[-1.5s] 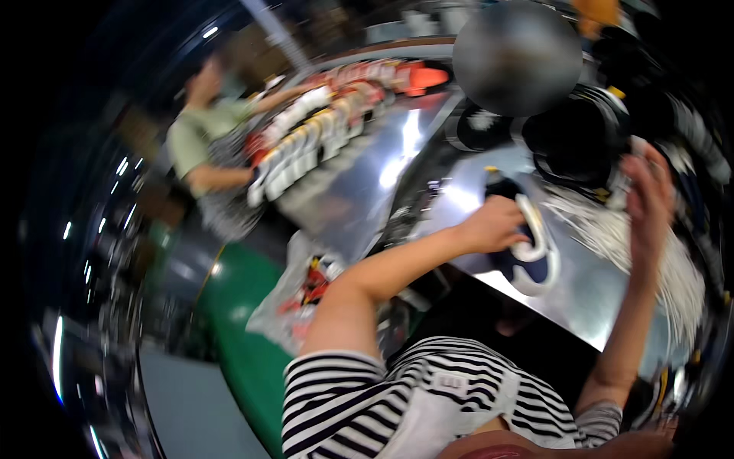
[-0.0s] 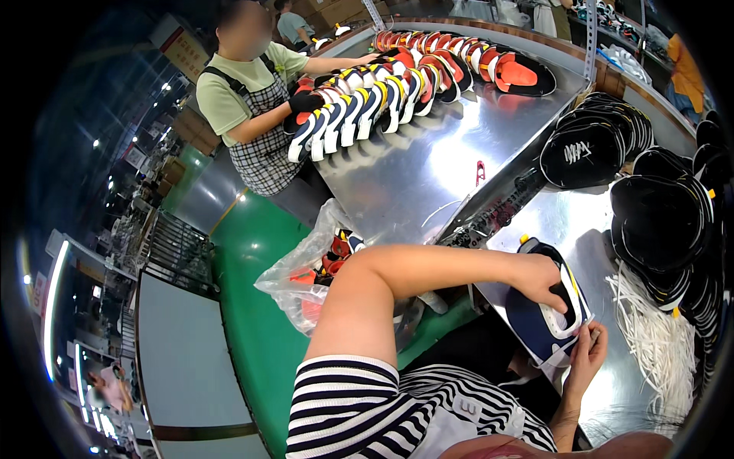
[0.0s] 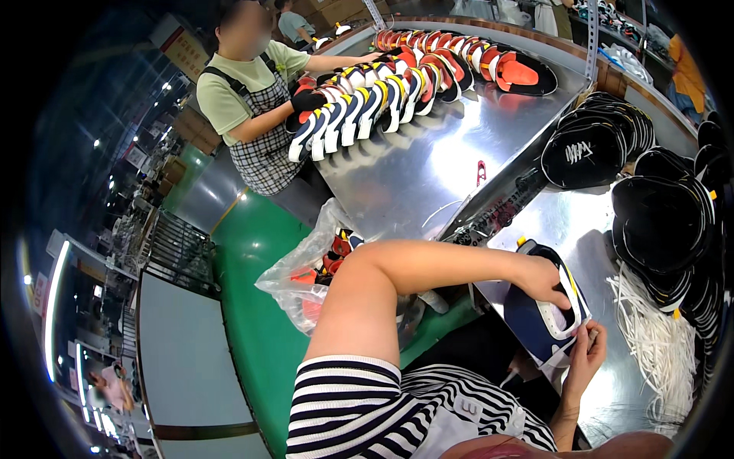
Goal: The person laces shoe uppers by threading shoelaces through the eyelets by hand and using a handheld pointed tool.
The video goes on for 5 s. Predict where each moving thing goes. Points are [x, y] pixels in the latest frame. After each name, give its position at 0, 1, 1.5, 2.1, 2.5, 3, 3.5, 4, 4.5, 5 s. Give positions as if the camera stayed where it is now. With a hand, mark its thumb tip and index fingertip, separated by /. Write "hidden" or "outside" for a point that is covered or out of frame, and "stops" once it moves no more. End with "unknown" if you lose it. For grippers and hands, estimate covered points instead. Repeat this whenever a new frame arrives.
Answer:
navy, white and yellow shoe upper: [546, 308] [557, 310] [560, 305] [536, 311] [534, 319] [547, 277] [558, 297] [575, 278] [584, 276] [558, 316]
white shoelace: hidden [559, 358] [562, 346] [555, 356] [559, 340] [539, 323] [540, 342] [566, 330] [568, 328] [580, 369]
pointed lacing awl: hidden [585, 351] [577, 343] hidden hidden hidden hidden hidden [522, 387] [604, 361]
left hand: [563, 310]/[550, 292] [570, 328]/[570, 326] [568, 326]/[573, 321] [561, 346]/[567, 341] [554, 357]/[559, 347] [569, 288]/[572, 297] [554, 332]/[554, 320] [558, 323]/[563, 314] [564, 305]/[574, 291] [548, 325]/[556, 314]
right hand: [583, 328]/[582, 327] [574, 341]/[568, 341] [574, 349]/[576, 337] [580, 339]/[580, 333] [576, 338]/[590, 324] [612, 341]/[629, 322] [603, 316]/[610, 307] [581, 322]/[577, 325] [521, 398]/[523, 402] [592, 357]/[591, 350]

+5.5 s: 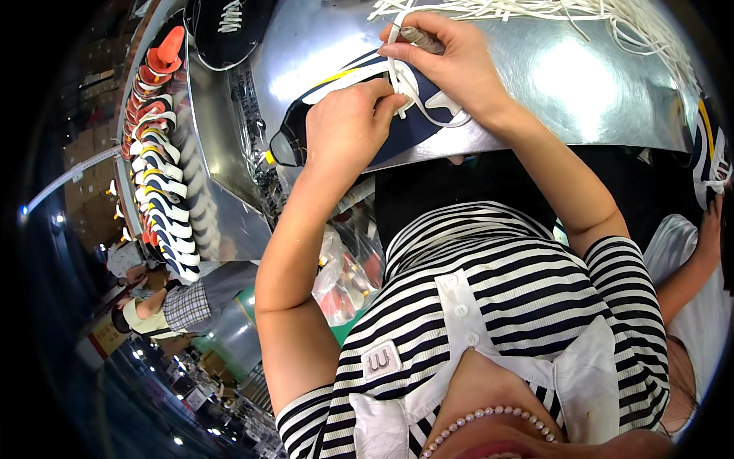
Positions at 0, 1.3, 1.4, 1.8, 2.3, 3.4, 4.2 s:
navy, white and yellow shoe upper: [373, 109] [359, 87] [365, 97] [381, 96] [376, 97] [369, 112] [330, 121]
white shoelace: [411, 90] [397, 98] [411, 83] [427, 82] [426, 82] [424, 119] [311, 113]
pointed lacing awl: [420, 40] [518, 51] [524, 53] [536, 80] [550, 122] hidden hidden
left hand: [404, 101]/[387, 101] [354, 127]/[349, 104] [370, 138]/[373, 116] [382, 113]/[382, 93] [399, 87]/[400, 89] [399, 85]/[397, 79] [237, 136]/[235, 135]
right hand: [384, 50]/[384, 35] [437, 104]/[437, 94] [495, 51]/[506, 44] [441, 81]/[459, 43] [517, 124]/[516, 107] [444, 48]/[468, 48] [430, 59]/[450, 54]

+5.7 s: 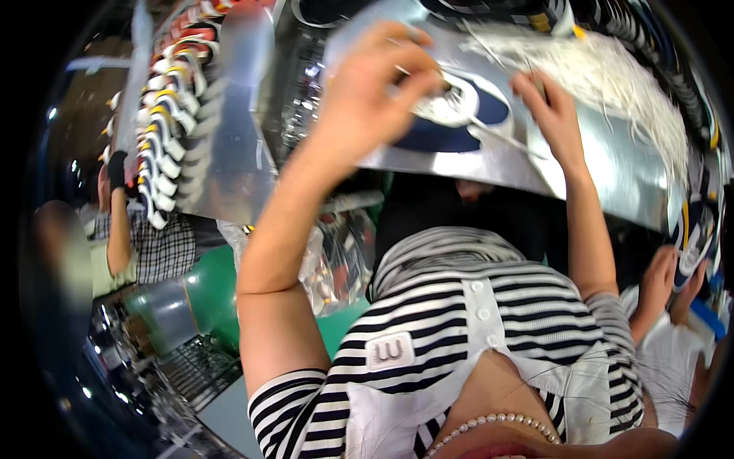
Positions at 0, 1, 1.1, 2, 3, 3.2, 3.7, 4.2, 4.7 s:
navy, white and yellow shoe upper: [442, 109] [429, 107] [428, 102] [419, 100] [402, 97] [403, 94] [400, 74] [412, 94] [410, 98]
white shoelace: [473, 118] [464, 112] [456, 100] [452, 114] [449, 93] [441, 85] [417, 64] [444, 91] [271, 39]
pointed lacing awl: [534, 85] [498, 101] [478, 109] hidden hidden hidden hidden hidden [462, 55]
left hand: [424, 77]/[429, 75] [443, 88]/[439, 102] [441, 88]/[437, 102] [438, 109]/[433, 103] [427, 88]/[429, 82] [344, 62]/[366, 50] [391, 67]/[391, 67] [428, 88]/[427, 93] [219, 51]/[234, 58]
right hand: [519, 84]/[517, 90] [468, 99]/[473, 82] [453, 109]/[460, 89] [463, 107]/[466, 104] [455, 57]/[456, 54] [466, 61]/[467, 58] [446, 45]/[447, 44] [463, 57]/[463, 56] [466, 57]/[469, 54]

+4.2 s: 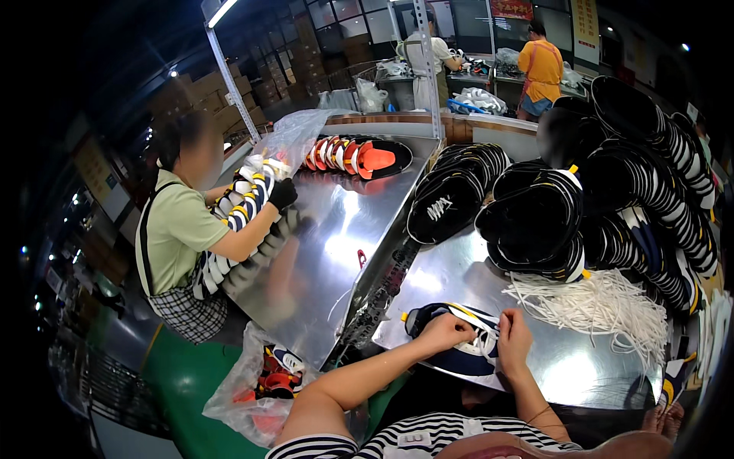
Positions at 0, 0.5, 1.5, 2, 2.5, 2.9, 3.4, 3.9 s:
white shoelace: [482, 341] [404, 288] [469, 338] hidden hidden hidden [479, 336] [479, 361]
pointed lacing awl: hidden [504, 314] [479, 324] hidden hidden hidden hidden [494, 327]
left hand: [471, 337]/[468, 339] [364, 266]/[370, 279] [466, 328]/[455, 306] [475, 329]/[463, 303] [476, 335]/[468, 308] [479, 339]/[485, 306] [473, 343]/[480, 317] [470, 338]/[470, 310]
right hand: [504, 316]/[504, 315] [507, 317]/[509, 314] [479, 324]/[481, 321] [496, 318]/[499, 324] [490, 330]/[494, 334] [495, 326]/[497, 323] [498, 324]/[497, 323] [488, 328]/[490, 321]

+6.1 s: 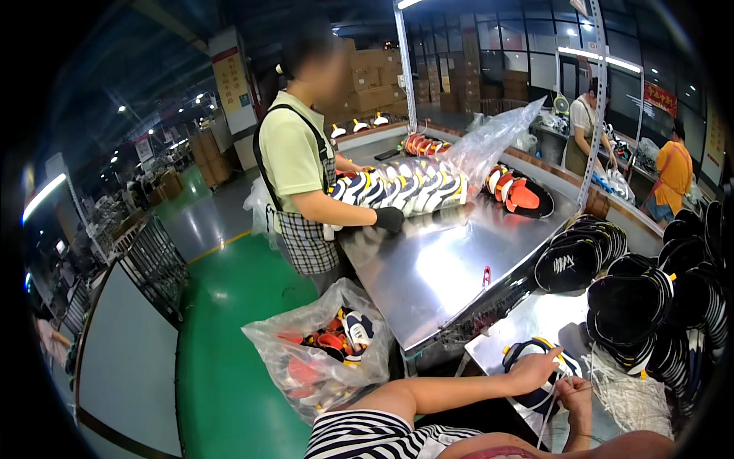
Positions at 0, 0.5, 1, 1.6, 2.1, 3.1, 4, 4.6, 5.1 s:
navy, white and yellow shoe upper: [542, 373] [514, 416] [537, 432] [534, 423] [529, 427] [530, 419] [529, 411] [534, 424] [531, 417]
white shoelace: [550, 407] [517, 434] [540, 449] [533, 438] [530, 445] [542, 431] [535, 426] [535, 443] [534, 436]
pointed lacing awl: hidden hidden outside [533, 450] outside [533, 451] [536, 438] hidden hidden
left hand: [554, 365]/[560, 347] [526, 398]/[533, 380] [548, 415]/[550, 402] [546, 414]/[547, 399] [547, 413]/[550, 399] [526, 432]/[528, 420] [526, 439]/[531, 432] [515, 445]/[527, 440] [521, 440]/[523, 433]
right hand: [560, 382]/[562, 390] [509, 440]/[508, 446] [537, 454]/[538, 454] [525, 447]/[522, 447] outside [531, 448]/[528, 451] [536, 435]/[538, 437] [544, 438]/[547, 431] [535, 436]/[538, 432]

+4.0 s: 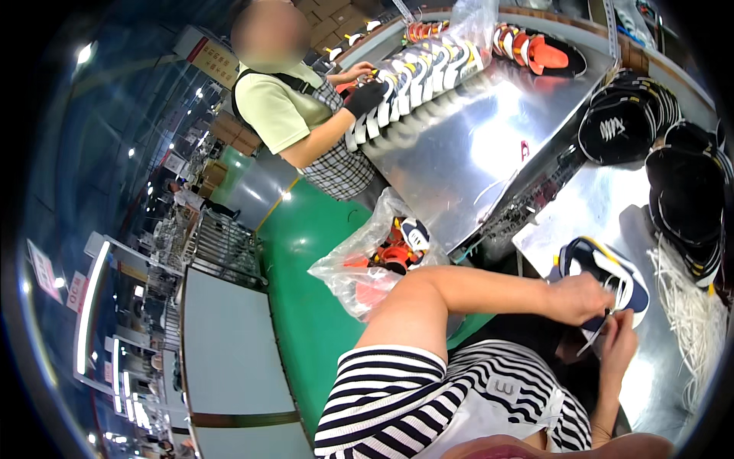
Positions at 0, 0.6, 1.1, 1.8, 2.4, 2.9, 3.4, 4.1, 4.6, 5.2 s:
navy, white and yellow shoe upper: [600, 283] [607, 301] [604, 292] [592, 298] [590, 285] [594, 287] [599, 281] [600, 292] [612, 278] [606, 257]
white shoelace: [608, 304] [608, 327] [608, 318] [605, 309] [601, 306] [601, 306] [610, 303] [621, 299] [631, 292] [624, 267]
pointed lacing awl: [610, 320] hidden hidden [633, 289] [614, 301] [614, 303] hidden hidden [669, 257] [619, 309]
left hand: [599, 320]/[603, 310] [589, 327]/[600, 321] [595, 321]/[597, 312] [604, 289]/[604, 252] [596, 282]/[598, 256] [595, 279]/[596, 253] [599, 280]/[609, 252] [611, 285]/[617, 263] [602, 301]/[609, 280] [600, 273]/[603, 257]
right hand: [611, 316]/[612, 319] [618, 321]/[621, 312] [610, 318]/[613, 312] [619, 292]/[618, 285] [612, 300]/[616, 297] [609, 300]/[614, 299] [608, 279]/[615, 275] [642, 294]/[642, 287] [661, 271]/[660, 262] [614, 305]/[617, 312]

